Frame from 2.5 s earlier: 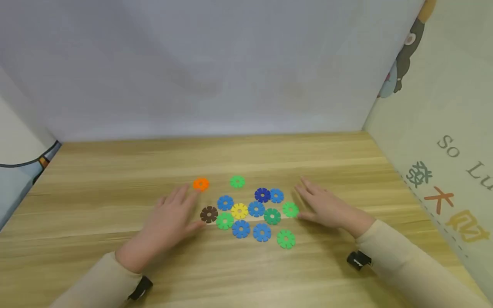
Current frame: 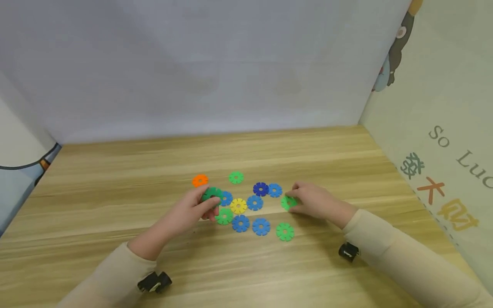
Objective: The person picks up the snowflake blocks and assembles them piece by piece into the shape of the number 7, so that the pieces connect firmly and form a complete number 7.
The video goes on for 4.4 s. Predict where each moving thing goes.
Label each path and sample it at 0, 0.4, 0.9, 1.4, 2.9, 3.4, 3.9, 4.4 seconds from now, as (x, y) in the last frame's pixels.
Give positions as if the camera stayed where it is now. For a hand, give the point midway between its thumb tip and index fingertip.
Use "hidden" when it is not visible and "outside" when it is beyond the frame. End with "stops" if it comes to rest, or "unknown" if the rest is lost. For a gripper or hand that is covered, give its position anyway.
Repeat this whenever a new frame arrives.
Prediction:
dark green snowflake block: (213, 196) (211, 196) (209, 192) (219, 189) (228, 191) (234, 193) (227, 191) (226, 191)
light green snowflake block: (289, 202) (290, 201) (268, 184) (251, 184) (241, 191) (243, 194) (242, 193) (240, 190)
left hand: (219, 200) (215, 198) (212, 193) (217, 191) (228, 193) (235, 191) (226, 194) (225, 198)
right hand: (283, 201) (282, 200) (266, 184) (245, 176) (236, 182) (233, 182) (238, 190) (246, 189)

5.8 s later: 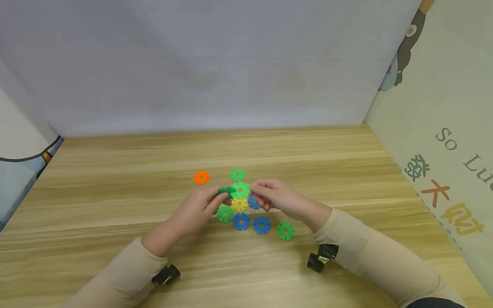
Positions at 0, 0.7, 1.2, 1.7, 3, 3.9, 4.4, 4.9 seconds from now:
dark green snowflake block: (226, 192) (218, 189) (215, 185) (215, 189) (219, 194) (213, 193) (211, 185) (210, 187)
light green snowflake block: (240, 191) (232, 187) (228, 184) (229, 188) (234, 192) (227, 192) (225, 185) (223, 186)
light green snowflake block: (286, 230) (286, 230) (286, 230) (286, 230) (286, 230) (286, 230) (286, 230) (276, 224)
left hand: (228, 197) (232, 184) (230, 182) (230, 185) (235, 190) (228, 189) (226, 181) (225, 183)
right hand: (249, 191) (242, 190) (237, 187) (247, 188) (276, 199) (278, 212) (274, 216) (273, 219)

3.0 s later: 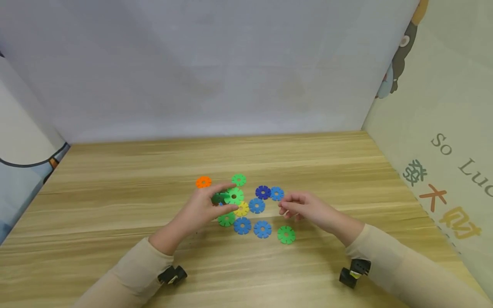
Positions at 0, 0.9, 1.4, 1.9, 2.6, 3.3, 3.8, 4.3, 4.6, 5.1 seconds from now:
dark green snowflake block: (220, 198) (214, 196) (212, 189) stops
light green snowflake block: (234, 196) (228, 196) (226, 188) stops
light green snowflake block: (287, 234) (287, 234) (287, 234) (277, 228) (277, 222) (257, 192) (246, 186) (240, 187) stops
left hand: (235, 194) (229, 192) (227, 185) (225, 187) (224, 188) (227, 189) stops
right hand: (276, 203) (278, 216) (274, 219) (273, 223) (272, 218) (254, 192) (244, 186) (239, 187) stops

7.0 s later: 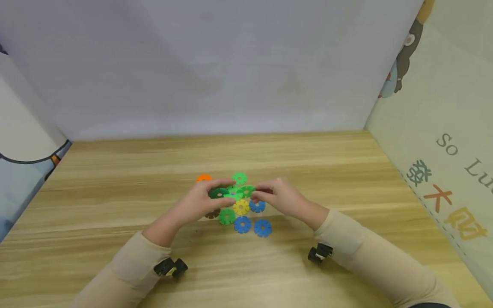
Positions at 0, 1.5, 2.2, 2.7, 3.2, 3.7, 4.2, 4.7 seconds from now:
light green snowflake block: (233, 193) (216, 199) (214, 203) (213, 203) (212, 200) (214, 201) hidden hidden
light green snowflake block: (246, 192) (228, 193) (225, 194) (224, 195) (225, 192) (227, 193) (233, 195) (232, 192)
light green snowflake block: (226, 216) (226, 216) (224, 216) (227, 216) (240, 203) (249, 195) (253, 190) (250, 185)
left hand: (234, 190) (229, 191) (225, 192) (225, 192) (223, 190) (227, 192) (234, 194) (233, 191)
right hand: (248, 194) (234, 202) (223, 214) (227, 212) (240, 200) (250, 192) (253, 184) (252, 184)

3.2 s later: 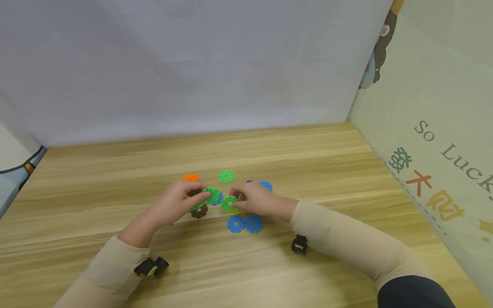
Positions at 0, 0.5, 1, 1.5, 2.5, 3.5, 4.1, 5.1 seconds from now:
light green snowflake block: (200, 204) (202, 205) hidden hidden hidden hidden (211, 195) hidden
light green snowflake block: (213, 196) (215, 196) (221, 198) (220, 195) (221, 194) (218, 192) (224, 192) (209, 195)
light green snowflake block: (230, 204) (238, 195) (242, 191) (238, 187) (234, 193) (229, 192) (238, 190) (221, 192)
left hand: (211, 193) (215, 196) (222, 197) (221, 193) (219, 194) (220, 191) (221, 189) (224, 190)
right hand: (229, 202) (239, 193) (242, 185) (240, 185) (236, 191) (232, 191) (239, 189) (234, 184)

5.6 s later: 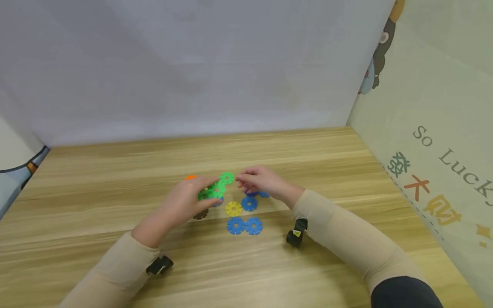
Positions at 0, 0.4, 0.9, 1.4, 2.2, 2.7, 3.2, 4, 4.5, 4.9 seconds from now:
light green snowflake block: (205, 194) (202, 195) (203, 195) (201, 196) (202, 197) (199, 198) (199, 199) (207, 199) (211, 203) (213, 211)
light green snowflake block: (217, 190) (214, 191) (214, 191) (213, 192) (213, 196) (210, 196) (211, 196) (218, 197) (222, 200) (224, 208)
light green snowflake block: (227, 178) (227, 178) (227, 178) (227, 178) (234, 183) (232, 183) (233, 186) (235, 191) (236, 196) (237, 203)
left hand: (219, 187) (218, 188) (220, 189) (217, 188) (217, 193) (213, 193) (215, 193) (222, 194) (227, 197) (229, 205)
right hand: (235, 177) (231, 175) (229, 172) (225, 175) (230, 181) (231, 182) (230, 186) (234, 191) (235, 196) (236, 203)

